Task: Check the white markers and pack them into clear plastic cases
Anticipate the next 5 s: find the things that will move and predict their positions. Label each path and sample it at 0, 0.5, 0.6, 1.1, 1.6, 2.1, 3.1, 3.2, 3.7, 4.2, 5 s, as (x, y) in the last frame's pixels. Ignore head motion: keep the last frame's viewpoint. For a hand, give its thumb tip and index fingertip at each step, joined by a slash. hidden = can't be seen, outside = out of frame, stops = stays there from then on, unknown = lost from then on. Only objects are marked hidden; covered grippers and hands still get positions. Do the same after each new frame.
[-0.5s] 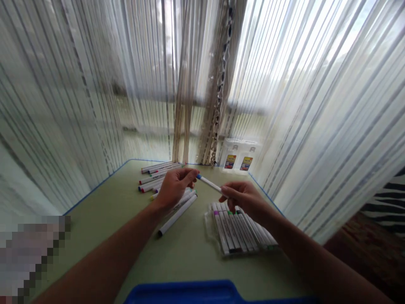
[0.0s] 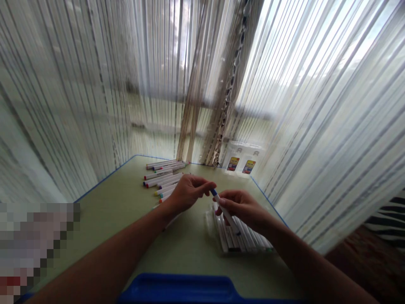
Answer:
white marker with blue cap: (225, 212) (236, 193) (244, 191) (292, 215) (283, 223) (276, 227) (270, 233) (267, 233) (269, 247) stops
left hand: (218, 184)/(214, 192) (217, 199)/(217, 199) (217, 201)/(217, 201) (257, 211)/(256, 211) (310, 265)/(303, 267) (309, 267)/(302, 258) (322, 289)/(308, 283) (311, 277)/(301, 275) (204, 199)/(206, 202) (202, 202)/(203, 208) (203, 202)/(202, 208)
right hand: (218, 201)/(215, 207) (234, 181)/(234, 167) (242, 178)/(241, 166) (286, 197)/(281, 191) (267, 207)/(265, 203) (270, 215)/(263, 210) (264, 223)/(259, 216) (262, 222)/(257, 215) (212, 211)/(211, 207) (207, 209)/(205, 207) (212, 205)/(214, 210)

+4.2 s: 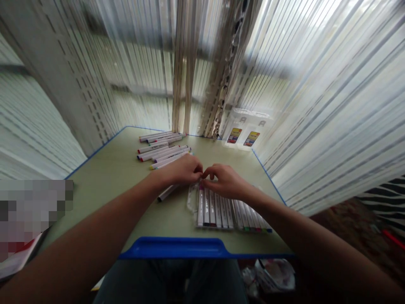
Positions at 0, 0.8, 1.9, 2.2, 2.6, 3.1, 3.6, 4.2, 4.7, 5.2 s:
right hand: (203, 182)/(202, 180) (209, 178)/(210, 183) (217, 176)/(224, 186) (220, 175)/(228, 186) (220, 175)/(228, 186) (229, 175)/(234, 185) (231, 176)/(232, 186) (237, 179)/(240, 189) (247, 177)/(238, 187) (251, 176)/(242, 187)

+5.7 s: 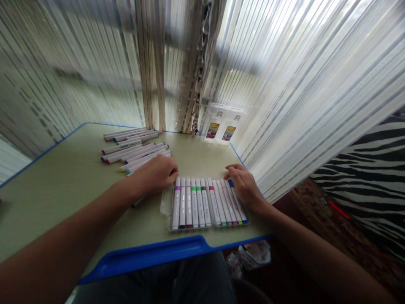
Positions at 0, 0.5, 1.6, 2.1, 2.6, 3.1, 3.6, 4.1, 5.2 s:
left hand: (177, 175)/(172, 182) (176, 175)/(172, 182) (177, 175)/(172, 182) (177, 175)/(172, 183) (177, 175)/(171, 183) (180, 169)/(174, 176) (180, 162)/(176, 169) (101, 183)/(101, 183) (158, 205)/(158, 189)
right hand: (231, 168)/(225, 181) (233, 167)/(228, 181) (235, 168)/(229, 181) (235, 168)/(229, 181) (236, 168)/(229, 180) (240, 166)/(233, 175) (241, 168)/(235, 174) (242, 170)/(236, 175) (264, 184)/(259, 180)

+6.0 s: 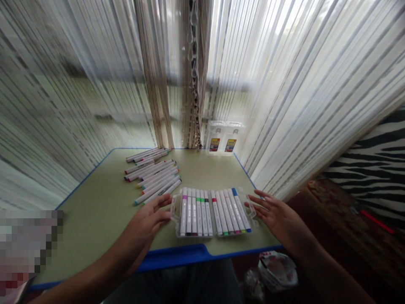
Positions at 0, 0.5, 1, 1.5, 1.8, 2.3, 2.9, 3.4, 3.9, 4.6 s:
white marker with blue cap: (241, 209) (239, 206) (229, 201) hidden hidden hidden hidden hidden hidden hidden
clear plastic marker case with handle and white label: (211, 213) (211, 210) (216, 208) (216, 207) (217, 208) (213, 201) (212, 199) (210, 214) (213, 207) (211, 193)
left hand: (172, 210)/(171, 197) (187, 214)/(180, 191) (203, 225)/(200, 194) (212, 229)/(207, 196) (208, 223)/(204, 194) (198, 195)/(198, 177) (197, 195)/(199, 185) (195, 199)/(199, 197) (196, 197)/(197, 187) (191, 178)/(191, 169)
right hand: (262, 197)/(256, 193) (262, 194)/(255, 187) (247, 204)/(239, 187) (210, 232)/(225, 191) (218, 226)/(226, 193) (222, 213)/(219, 194) (228, 201)/(229, 187) (227, 203)/(222, 196) (231, 201)/(229, 189) (221, 191)/(221, 180)

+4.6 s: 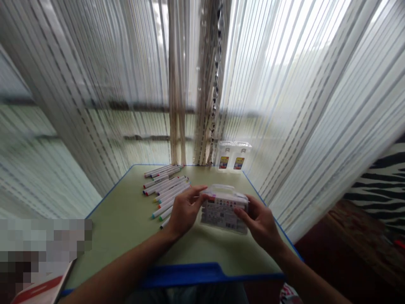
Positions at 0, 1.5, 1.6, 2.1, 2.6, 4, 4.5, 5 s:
white marker with blue cap: hidden (201, 173) (201, 174) (202, 178) (203, 180) (204, 165) (204, 164) (203, 171)
clear plastic marker case with handle and white label: (224, 209) (200, 185) (200, 187) (201, 189) (202, 191) (203, 175) stops
left hand: (207, 193)/(206, 185) (181, 175)/(191, 179) (181, 174)/(188, 174) unknown
right hand: (236, 207)/(234, 197) (216, 178)/(214, 173) (217, 178)/(216, 172) (222, 186)/(215, 177) (225, 184)/(215, 179) (220, 186)/(220, 162) (220, 187)/(222, 161) (213, 182)/(213, 171)

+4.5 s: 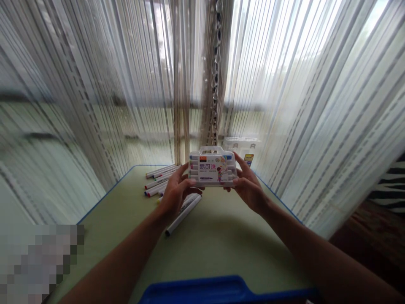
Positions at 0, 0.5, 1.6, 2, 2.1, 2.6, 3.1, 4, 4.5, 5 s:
white marker with blue cap: (213, 157) (212, 164) (211, 165) stops
clear plastic marker case with handle and white label: (213, 168) (211, 170) (209, 175) stops
left hand: (197, 180)/(195, 164) (199, 176)/(193, 165) (190, 170)/(193, 168) (189, 170)/(193, 169) (190, 170)/(193, 169) (190, 172)/(192, 167) (187, 172)/(189, 165) (190, 174)/(193, 171) (191, 175)/(193, 171) (188, 174)/(188, 167)
right hand: (233, 181)/(232, 154) (225, 176)/(223, 165) (228, 172)/(221, 174) (228, 173)/(220, 176) (228, 173)/(221, 176) (228, 173)/(221, 174) (228, 173)/(220, 167) (229, 175)/(221, 164) (230, 179)/(220, 166) (228, 178)/(223, 162)

